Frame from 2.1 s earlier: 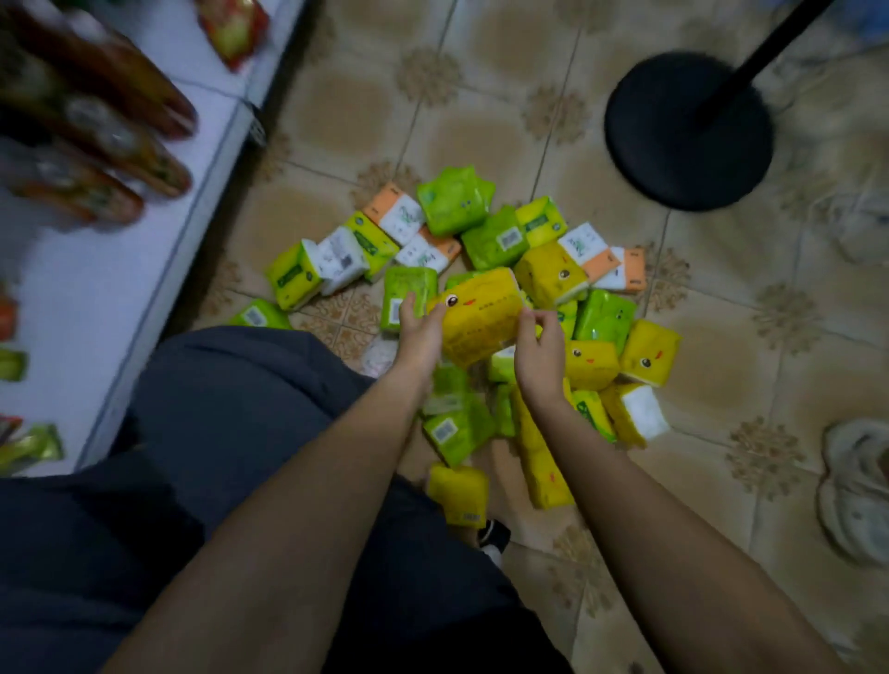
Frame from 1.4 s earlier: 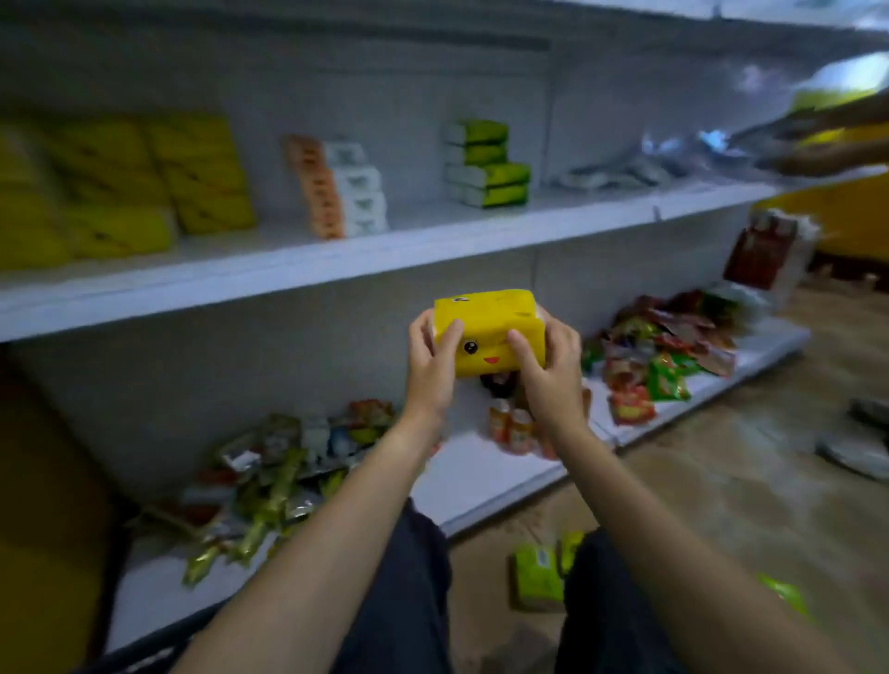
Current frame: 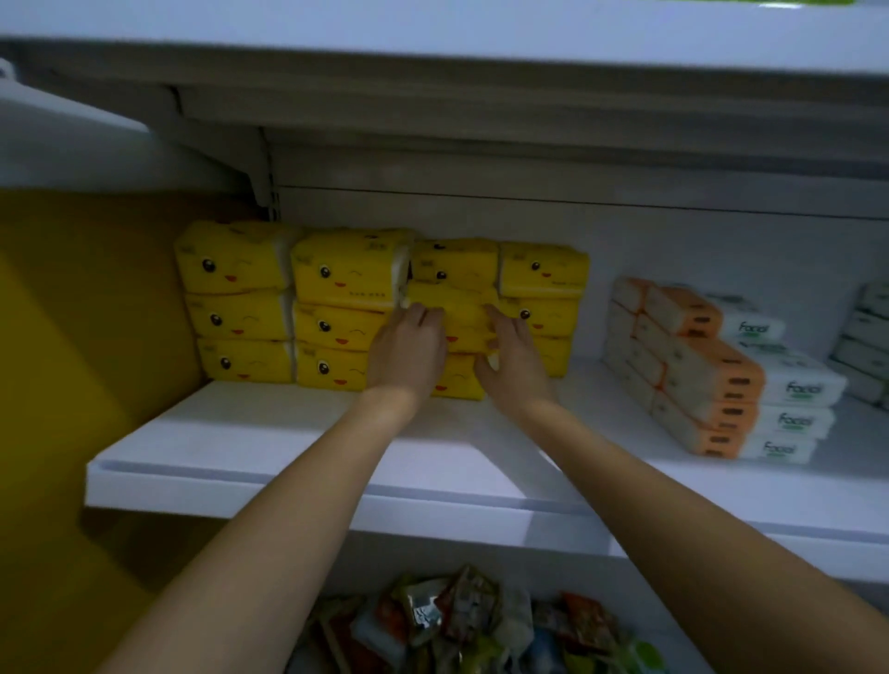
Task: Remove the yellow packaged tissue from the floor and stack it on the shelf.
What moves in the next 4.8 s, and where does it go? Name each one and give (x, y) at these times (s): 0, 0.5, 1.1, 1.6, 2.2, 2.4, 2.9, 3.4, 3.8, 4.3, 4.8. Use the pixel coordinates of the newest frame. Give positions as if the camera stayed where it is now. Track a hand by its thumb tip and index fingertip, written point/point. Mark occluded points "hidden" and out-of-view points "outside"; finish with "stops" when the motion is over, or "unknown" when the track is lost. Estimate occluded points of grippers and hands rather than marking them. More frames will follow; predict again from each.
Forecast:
yellow tissue pack with a face: (451, 317) (465, 335) stops
yellow tissue pack with a face: hidden hidden hidden hidden hidden hidden hidden hidden outside (560, 347) (485, 270)
left hand: (436, 332)/(436, 325) (555, 443)/(541, 394) unknown
right hand: (480, 354)/(485, 301) (583, 502)/(570, 432) unknown

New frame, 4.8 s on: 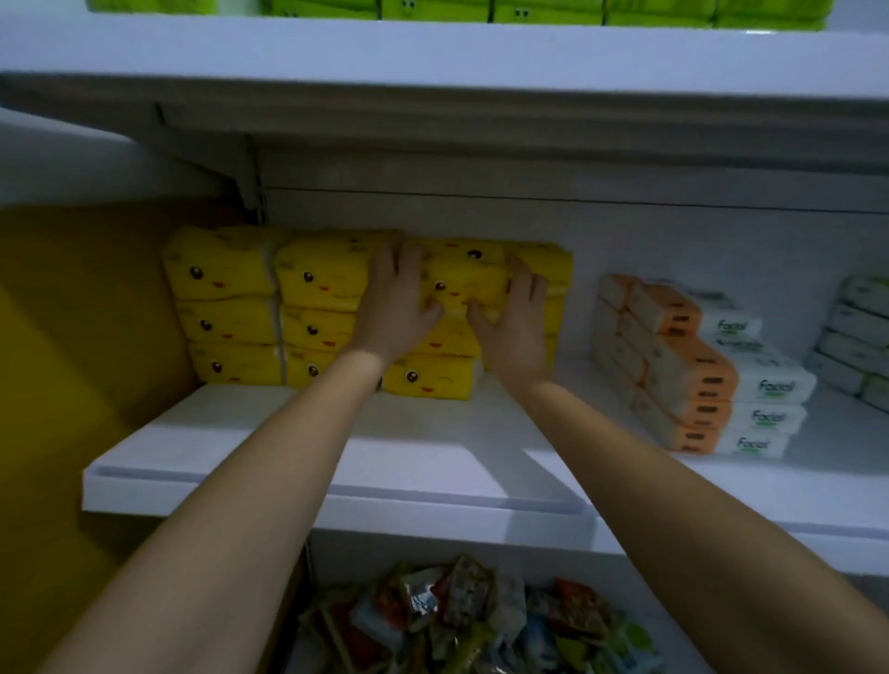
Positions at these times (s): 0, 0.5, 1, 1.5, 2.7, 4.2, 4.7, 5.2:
yellow tissue pack with a face: (465, 275) (452, 274) (445, 278) stops
yellow tissue pack with a face: hidden hidden hidden hidden hidden outside (612, 372) (566, 407)
left hand: (434, 302)/(423, 254) (431, 314)/(428, 271) (883, 515)/(879, 450) unknown
right hand: (474, 303)/(508, 258) (484, 337)/(498, 278) outside unknown

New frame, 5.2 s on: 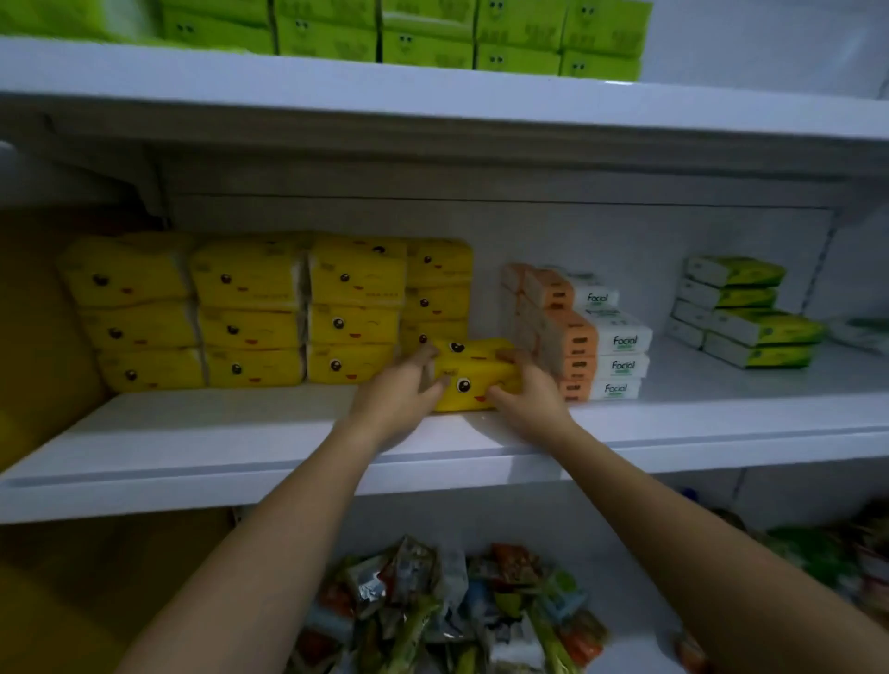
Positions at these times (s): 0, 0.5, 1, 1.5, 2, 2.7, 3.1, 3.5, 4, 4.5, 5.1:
yellow tissue pack with a face: (472, 375) (446, 352) (451, 359) stops
yellow tissue pack with a face: hidden hidden hidden hidden hidden hidden hidden hidden outside (824, 646) (428, 414)
left hand: (449, 372)/(436, 342) (431, 396)/(429, 390) (443, 377)/(437, 355) (828, 584)/(803, 525) unknown
right hand: (488, 387)/(495, 347) (482, 384)/(476, 352) (484, 382)/(478, 354) outside/(878, 652) unknown

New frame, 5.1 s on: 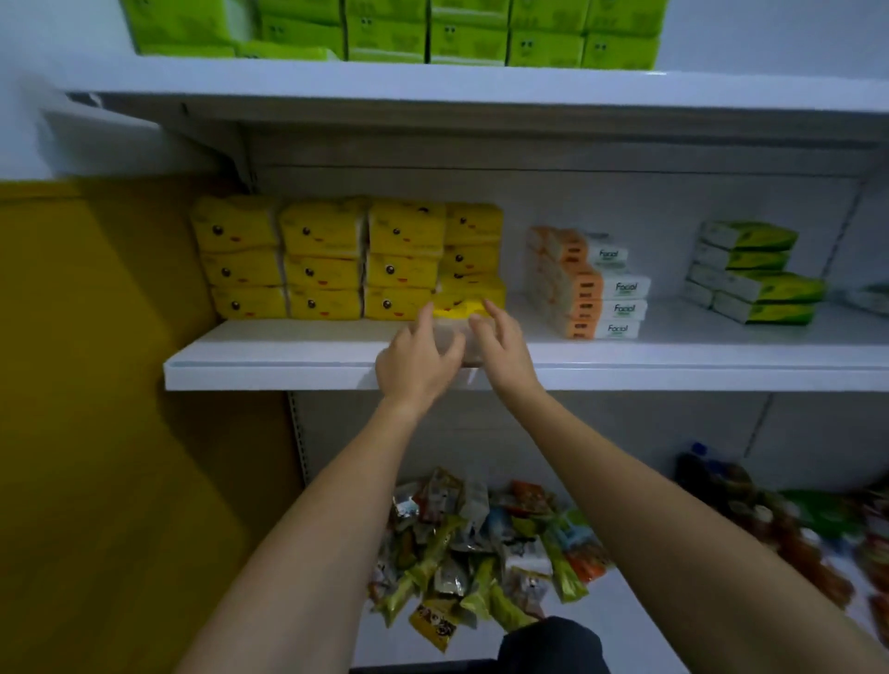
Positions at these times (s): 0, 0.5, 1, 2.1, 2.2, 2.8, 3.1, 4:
yellow tissue pack with a face: (460, 327) (475, 326) (494, 272) (480, 259) (480, 260) (482, 260) (484, 268) (484, 268)
left hand: (453, 325)/(426, 296) (453, 305)/(436, 282) (481, 273)/(469, 255) (466, 297)/(464, 262) (464, 303)/(461, 271) (471, 303)/(463, 270) (550, 321)/(536, 302) outside
right hand: (470, 318)/(483, 297) (474, 329)/(494, 302) (502, 293)/(520, 261) (493, 294)/(497, 267) (491, 297)/(495, 269) (492, 308)/(491, 292) (573, 358)/(568, 330) outside

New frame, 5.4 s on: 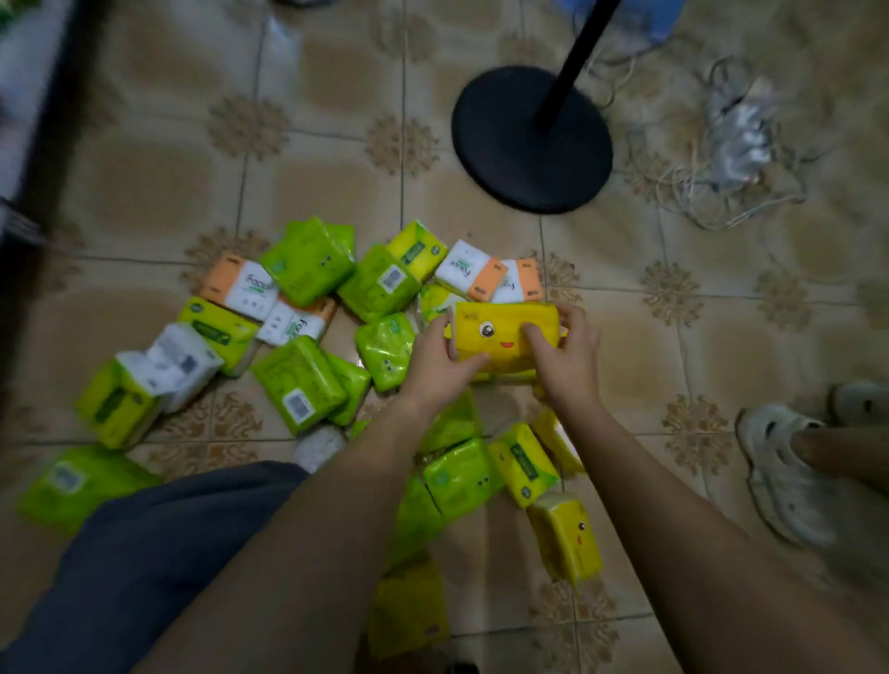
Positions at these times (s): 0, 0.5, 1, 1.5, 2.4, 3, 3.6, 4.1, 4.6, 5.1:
yellow tissue pack with a face: (567, 536) (567, 536) (567, 536) (567, 536) (567, 536) (567, 536) (567, 536) (567, 536) (576, 537) (613, 488)

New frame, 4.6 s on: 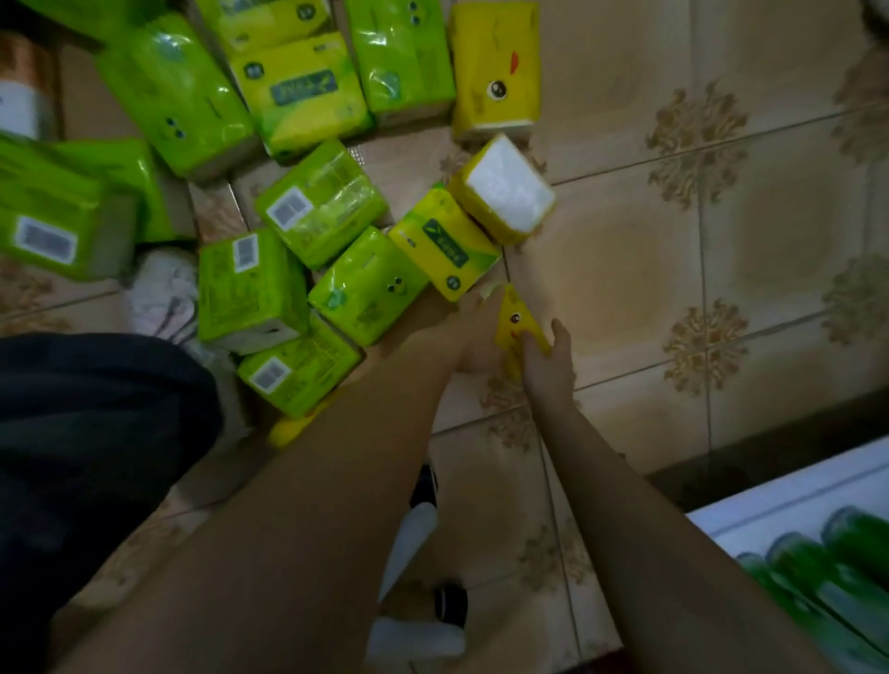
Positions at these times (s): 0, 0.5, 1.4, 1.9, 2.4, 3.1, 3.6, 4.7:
yellow tissue pack with a face: (518, 328) (527, 258) hidden hidden hidden hidden hidden hidden
left hand: (510, 349)/(492, 281) (523, 314)/(480, 241) unknown
right hand: (530, 330)/(558, 316) (541, 289)/(573, 254) unknown

